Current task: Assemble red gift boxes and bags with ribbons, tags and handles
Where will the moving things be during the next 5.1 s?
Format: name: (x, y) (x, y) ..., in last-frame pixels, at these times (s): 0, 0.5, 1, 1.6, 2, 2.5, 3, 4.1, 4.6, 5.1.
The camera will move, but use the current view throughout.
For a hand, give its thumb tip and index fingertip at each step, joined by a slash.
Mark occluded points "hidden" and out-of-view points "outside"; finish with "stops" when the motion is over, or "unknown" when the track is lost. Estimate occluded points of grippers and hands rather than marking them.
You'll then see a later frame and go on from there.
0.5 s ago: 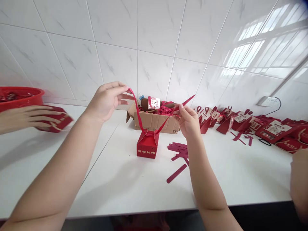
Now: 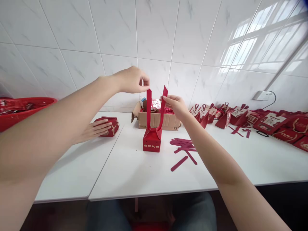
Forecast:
small red square gift box: (152, 141) (152, 143) (153, 144) (152, 144) (151, 145) (152, 149) (159, 143) (157, 148) (161, 145) (161, 145)
red satin ribbon: (149, 112) (152, 109) (157, 109) (155, 109) (156, 111) (157, 120) (161, 111) (162, 124) (159, 136) (160, 137)
left hand: (147, 89)/(146, 91) (154, 86)/(153, 89) (156, 88)/(156, 89) (157, 90)/(158, 92) (157, 93)/(157, 87) (153, 111)/(152, 109) (161, 93)/(160, 101) (148, 114)/(146, 114) (131, 132)/(131, 132) (130, 130)/(130, 130)
right hand: (162, 97)/(161, 100) (158, 95)/(157, 98) (153, 96)/(154, 98) (153, 96)/(154, 103) (153, 96)/(154, 99) (158, 109)/(159, 109) (161, 99)/(155, 102) (183, 125)/(179, 124) (199, 142)/(196, 141) (199, 143)/(196, 144)

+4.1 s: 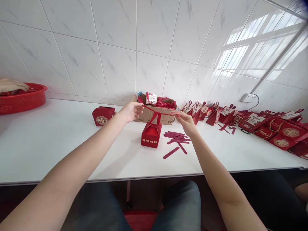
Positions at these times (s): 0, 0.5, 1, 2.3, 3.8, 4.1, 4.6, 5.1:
red satin ribbon: (156, 114) (153, 127) (154, 128) (154, 130) stops
left hand: (144, 105)/(141, 105) (126, 122)/(126, 123) (125, 120)/(125, 121) (154, 138)/(153, 130) (154, 140)/(151, 133) (154, 139)/(153, 127) (153, 131)/(151, 126) (147, 124)/(146, 124)
right hand: (176, 115)/(172, 115) (190, 133)/(187, 133) (190, 134)/(187, 135) (155, 139)/(155, 130) (154, 140)/(156, 132) (155, 141)/(155, 130) (158, 136)/(156, 127) (163, 128)/(164, 134)

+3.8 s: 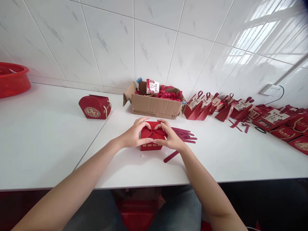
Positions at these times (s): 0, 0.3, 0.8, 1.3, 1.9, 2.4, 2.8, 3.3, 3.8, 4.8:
red satin ribbon: (152, 131) (153, 130) (153, 129) (153, 129) (154, 128) (153, 128) (152, 129) (152, 130) (154, 131) (160, 130)
left hand: (153, 141)/(150, 131) (152, 141)/(152, 125) (151, 130)/(150, 122) (144, 121)/(143, 120) (135, 122)/(137, 123) (135, 126)/(134, 127) (133, 124)/(133, 126) (136, 124)/(134, 131) (148, 129)/(141, 135) (164, 120)/(162, 124)
right hand: (152, 142)/(155, 131) (153, 143)/(155, 128) (157, 138)/(156, 124) (164, 126)/(165, 132) (162, 126)/(168, 134) (164, 127)/(169, 135) (163, 128)/(169, 136) (164, 129)/(169, 135) (166, 135)/(166, 139) (161, 129)/(159, 127)

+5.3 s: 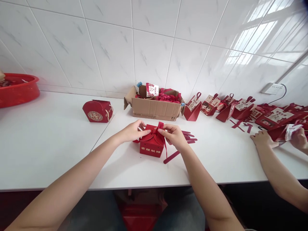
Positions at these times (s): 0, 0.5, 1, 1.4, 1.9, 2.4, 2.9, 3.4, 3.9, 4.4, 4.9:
small red square gift box: (152, 142) (154, 140) (150, 140) (151, 141) (150, 141) (148, 141) (148, 141) (144, 143) (146, 144) stops
red satin ribbon: (158, 130) (150, 124) (152, 123) (153, 125) (152, 126) (150, 127) (150, 126) (150, 129) (151, 134) (151, 138) (151, 141)
left hand: (152, 129)/(146, 129) (154, 118)/(143, 127) (156, 106)/(150, 112) (154, 124)/(152, 127) (151, 128)/(149, 128) (149, 128)/(147, 127) (149, 126)/(147, 126) (149, 129)/(149, 130) (148, 132)/(149, 133) stops
right hand: (158, 129)/(157, 132) (155, 128)/(152, 131) (151, 127)/(151, 133) (152, 127)/(151, 131) (152, 128)/(154, 125) (150, 130)/(150, 130) (151, 128)/(148, 132) (150, 130)/(147, 133) (159, 135)/(154, 129) (155, 132)/(147, 130) (160, 134)/(148, 137)

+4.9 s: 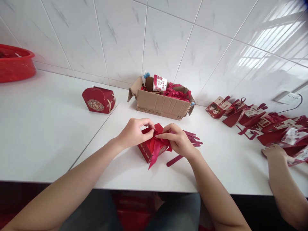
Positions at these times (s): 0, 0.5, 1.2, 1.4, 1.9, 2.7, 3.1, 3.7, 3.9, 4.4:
left hand: (152, 131)/(155, 132) (152, 129)/(158, 130) (157, 133)/(154, 137) (158, 131)/(156, 137) (159, 137)/(154, 139) (156, 132)/(152, 139) (157, 134)/(152, 139) (157, 132)/(151, 138) stops
right hand: (168, 135)/(155, 137) (167, 136)/(153, 141) (163, 134)/(158, 130) (166, 134)/(164, 129) (164, 134)/(163, 132) (164, 136)/(164, 135) (162, 131)/(164, 130) (167, 135)/(160, 129) (167, 138)/(163, 131) (166, 132)/(164, 128)

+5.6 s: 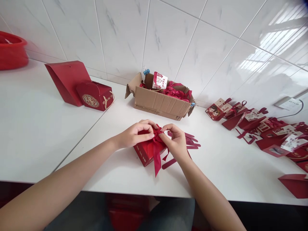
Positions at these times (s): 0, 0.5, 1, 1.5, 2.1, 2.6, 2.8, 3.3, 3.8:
left hand: (155, 135)/(150, 141) (153, 132)/(148, 139) (151, 132)/(145, 138) (149, 132)/(143, 138) (154, 133)/(143, 139) (153, 135)/(144, 142) (152, 136)/(143, 142) (154, 131)/(146, 143) (155, 136)/(142, 144)
right hand: (160, 133)/(161, 132) (166, 134)/(155, 133) (167, 136)/(154, 134) (168, 134)/(157, 132) (166, 134)/(161, 130) (169, 137)/(153, 138) (169, 137)/(153, 140) (171, 136)/(160, 132) (170, 137)/(155, 143)

